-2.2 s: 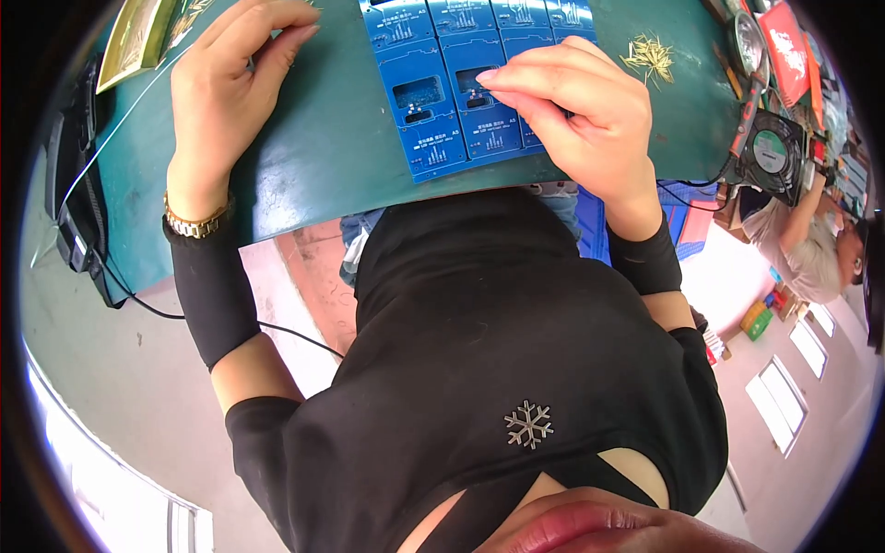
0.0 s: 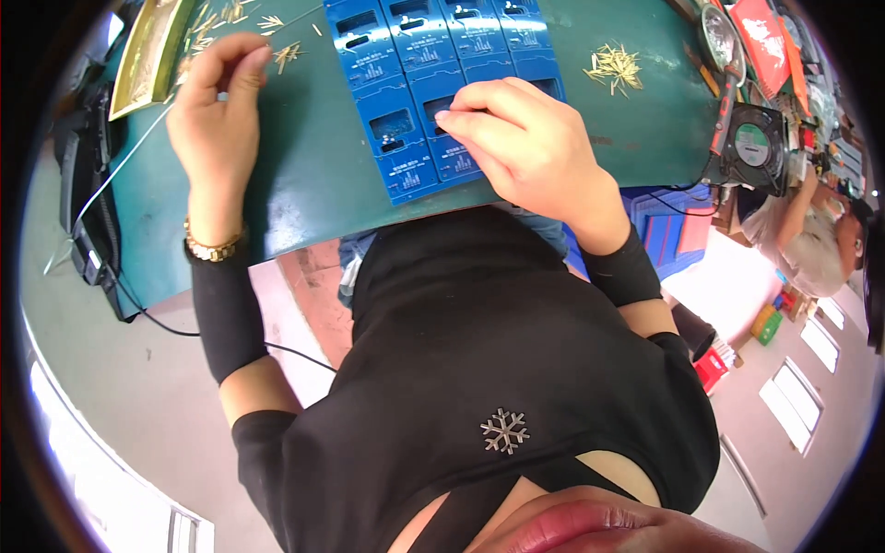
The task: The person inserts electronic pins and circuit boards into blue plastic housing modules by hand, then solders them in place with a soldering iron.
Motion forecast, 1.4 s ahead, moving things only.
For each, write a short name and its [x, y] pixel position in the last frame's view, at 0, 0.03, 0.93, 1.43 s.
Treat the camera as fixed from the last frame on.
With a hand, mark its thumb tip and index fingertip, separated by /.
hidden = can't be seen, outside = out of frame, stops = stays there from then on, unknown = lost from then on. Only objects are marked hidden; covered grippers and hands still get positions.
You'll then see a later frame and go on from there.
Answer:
small brass pin: [268, 48] [272, 48] [393, 98] [425, 121]
left hand: [264, 52]/[259, 46] [264, 50]/[259, 44] [379, 101]/[381, 90] [411, 122]/[415, 117]
right hand: [463, 135]/[448, 125] [466, 136]/[450, 125] [551, 111]/[536, 98] [581, 108]/[567, 98]

